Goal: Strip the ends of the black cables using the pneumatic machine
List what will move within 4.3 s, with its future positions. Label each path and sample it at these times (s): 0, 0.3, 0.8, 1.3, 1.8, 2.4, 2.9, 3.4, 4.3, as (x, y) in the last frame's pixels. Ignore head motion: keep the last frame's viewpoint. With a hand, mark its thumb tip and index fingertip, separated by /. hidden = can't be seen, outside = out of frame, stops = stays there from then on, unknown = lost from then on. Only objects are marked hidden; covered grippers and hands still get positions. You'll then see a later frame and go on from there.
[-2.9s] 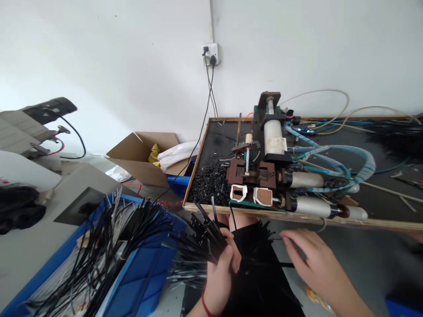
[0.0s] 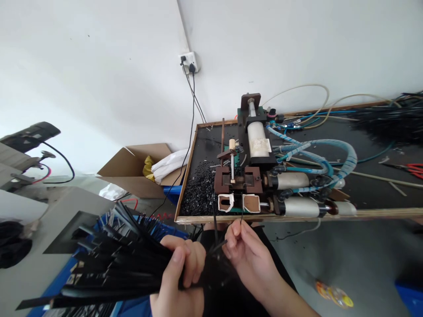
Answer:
bundle of black cables: (135, 264) (136, 260) (143, 251) (144, 248) (141, 247) (119, 298) outside outside (213, 260)
single black cable: (241, 218) (236, 217) (234, 212) (234, 212) (234, 211) (224, 228) hidden hidden hidden
left hand: (183, 246)/(184, 261) (185, 242)/(184, 256) (190, 234)/(188, 248) (189, 233)/(190, 246) (187, 235)/(188, 250) (180, 264)/(183, 281) outside outside (248, 250)/(245, 262)
right hand: (240, 226)/(237, 238) (236, 219)/(233, 232) (235, 213)/(227, 222) (234, 212)/(230, 224) (233, 212)/(229, 223) (222, 234)/(216, 251) (203, 301)/(190, 304) outside (274, 259)/(259, 233)

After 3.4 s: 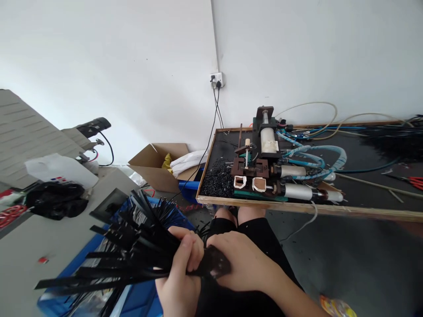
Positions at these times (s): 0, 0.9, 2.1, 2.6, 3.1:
bundle of black cables: (149, 253) (225, 220) (234, 205) hidden hidden
left hand: (192, 233)/(187, 243) (254, 207)/(251, 218) (252, 202)/(250, 208) unknown
right hand: (216, 277)/(212, 259) (274, 235)/(263, 214) unknown

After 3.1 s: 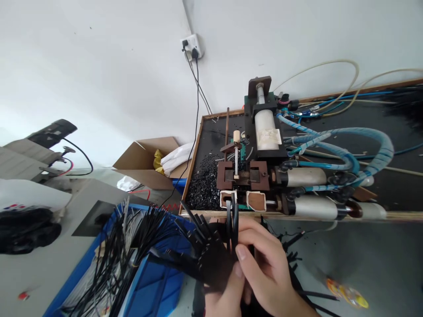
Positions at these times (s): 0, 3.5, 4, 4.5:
single black cable: (235, 229) (232, 237) (233, 228) (233, 219)
right hand: (239, 245)/(234, 257) (236, 248)/(239, 272) (231, 238)/(218, 230) (233, 232)/(225, 246)

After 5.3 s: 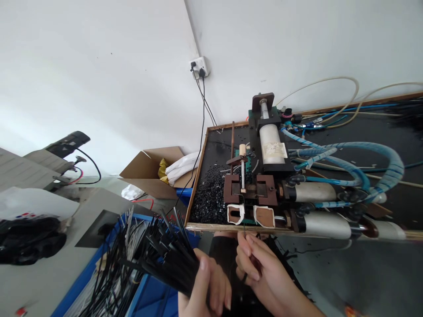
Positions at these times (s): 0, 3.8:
bundle of black cables: (177, 262) (196, 276)
left hand: (208, 256)/(213, 274) (223, 263)/(222, 255)

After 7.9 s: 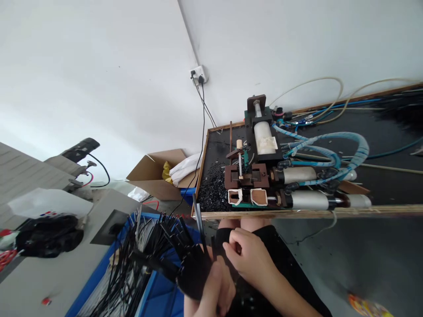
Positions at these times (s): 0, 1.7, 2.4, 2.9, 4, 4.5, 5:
bundle of black cables: hidden (212, 243) (194, 246) (188, 246) (200, 240) (205, 241) (201, 239)
single black cable: hidden (248, 244) (229, 250) (248, 211) (253, 207) (234, 269) (241, 248)
right hand: (225, 244)/(239, 254) (251, 252)/(239, 261) (239, 261)/(243, 288) (246, 222)/(244, 240) (251, 216)/(245, 228) (249, 254)/(250, 267) (253, 243)/(262, 258)

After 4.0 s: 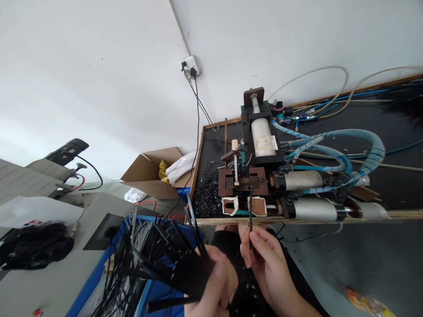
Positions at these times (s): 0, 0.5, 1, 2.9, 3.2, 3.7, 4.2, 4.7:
bundle of black cables: (187, 269) (194, 266) (188, 266) hidden hidden (183, 282) (184, 281) (184, 277)
single black cable: (251, 218) (229, 293) (237, 271) (243, 227) stops
left hand: (218, 259)/(224, 261) (220, 256)/(222, 252) (213, 266)/(221, 277) unknown
right hand: (248, 230)/(242, 243) (246, 274)/(248, 289) (251, 261)/(261, 277) (242, 231)/(239, 235) (241, 231)/(238, 235) (242, 231)/(235, 235) (242, 230)/(236, 234) (242, 228)/(236, 232)

